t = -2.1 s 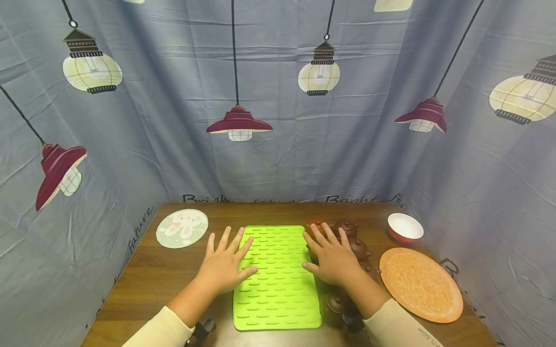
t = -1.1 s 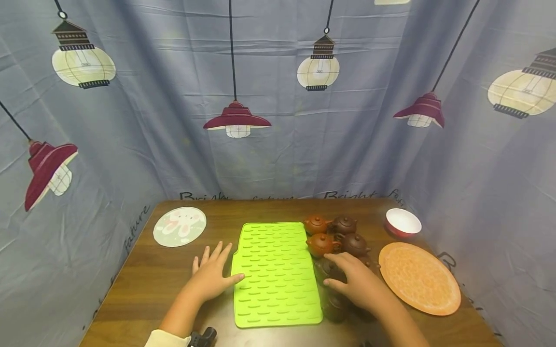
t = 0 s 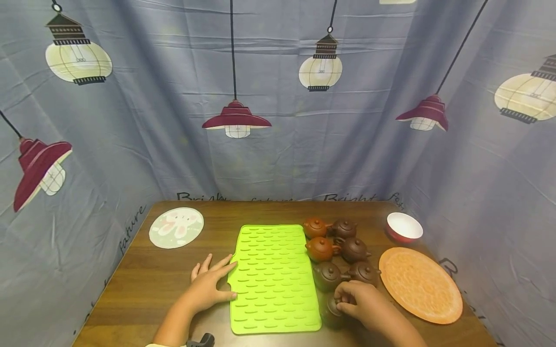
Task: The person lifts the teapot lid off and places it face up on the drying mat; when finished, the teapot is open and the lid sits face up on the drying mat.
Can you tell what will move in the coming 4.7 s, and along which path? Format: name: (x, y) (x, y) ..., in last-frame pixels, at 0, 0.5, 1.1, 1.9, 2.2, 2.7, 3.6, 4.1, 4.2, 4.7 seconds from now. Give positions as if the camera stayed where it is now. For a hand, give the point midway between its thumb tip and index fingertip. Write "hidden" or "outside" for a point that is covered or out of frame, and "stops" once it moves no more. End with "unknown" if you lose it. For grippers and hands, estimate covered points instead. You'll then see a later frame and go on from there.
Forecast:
dark brown teapot lid: (334, 307) (332, 297) (308, 277) (277, 279) (264, 286) (250, 298) (243, 307) stops
right hand: (342, 307) (341, 301) (318, 281) (281, 281) (267, 288) (256, 299) (253, 310) (257, 312) (259, 311) (281, 289)

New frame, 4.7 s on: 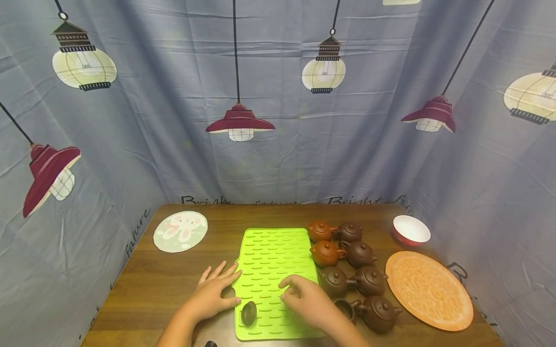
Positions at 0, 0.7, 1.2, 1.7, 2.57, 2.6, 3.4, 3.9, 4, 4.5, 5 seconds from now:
dark brown teapot lid: (381, 308) (381, 308) (381, 308) (381, 308) (382, 305) (382, 304) (359, 289) (340, 288) (336, 287) (312, 289) (293, 298)
right hand: (285, 294) (353, 286) (386, 293) (389, 304) (392, 303) (391, 303) (364, 292) (342, 289) (338, 289) (315, 294) (299, 303)

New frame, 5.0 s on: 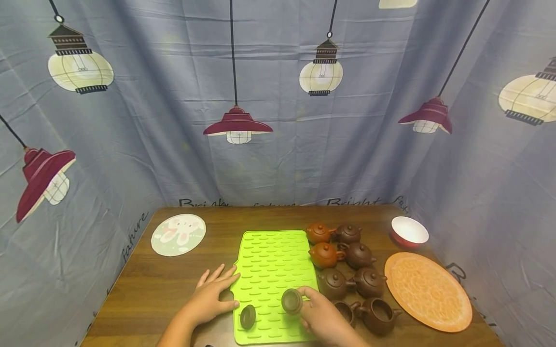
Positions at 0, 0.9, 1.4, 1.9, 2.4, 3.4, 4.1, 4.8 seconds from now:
dark brown teapot lid: (292, 301) (286, 311) (291, 310) stops
small dark brown teapot lid: (334, 279) (334, 279) (334, 279) (334, 279) (334, 279) (334, 276) (330, 271) (316, 264)
right hand: (298, 306) (296, 316) (301, 309) (323, 277) (338, 272) (341, 276) (337, 270) (319, 264)

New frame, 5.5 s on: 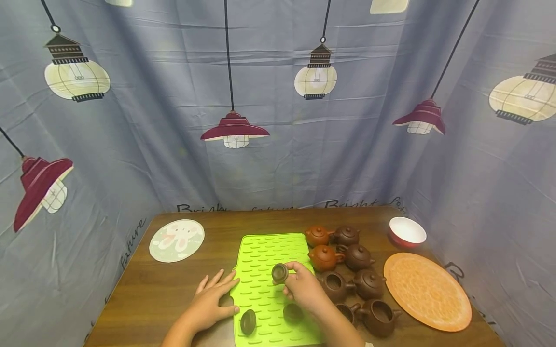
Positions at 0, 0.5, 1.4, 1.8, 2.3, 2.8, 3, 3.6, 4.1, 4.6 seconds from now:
small dark brown teapot lid: (280, 274) (263, 282) (256, 288) stops
right hand: (287, 275) (268, 282) (265, 291) (265, 292) (268, 288) (275, 280) (286, 274) (327, 264) (360, 264) (367, 271)

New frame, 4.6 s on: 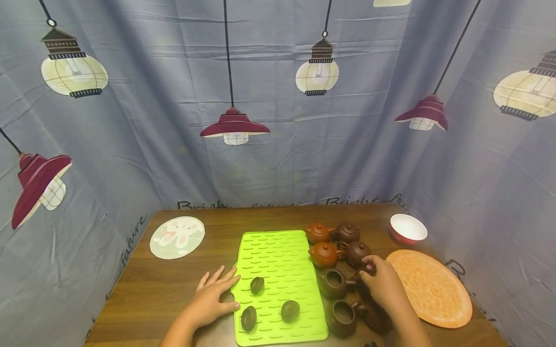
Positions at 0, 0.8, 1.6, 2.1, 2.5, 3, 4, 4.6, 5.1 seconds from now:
small dark brown teapot lid: hidden (370, 277) (368, 270) (353, 265) (339, 262) (321, 260) (284, 274) (282, 278) (284, 281)
right hand: (368, 269) (380, 275) (377, 267) (357, 266) (342, 261) (322, 259) (293, 277) (292, 282) (296, 282)

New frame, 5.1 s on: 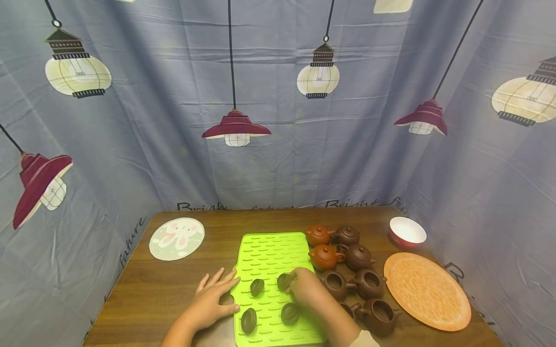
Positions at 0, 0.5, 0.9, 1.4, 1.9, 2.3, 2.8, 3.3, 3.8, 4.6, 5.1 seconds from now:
orange-red clay teapot lid: (324, 253) (324, 253) (324, 253) (325, 252) (325, 251) (322, 248) (310, 244) (299, 244) (292, 245) (264, 255) (257, 263)
right hand: (296, 284) (306, 267) (327, 250) (331, 250) (332, 250) (328, 246) (316, 246) (304, 247) (296, 248) (271, 258) (266, 266)

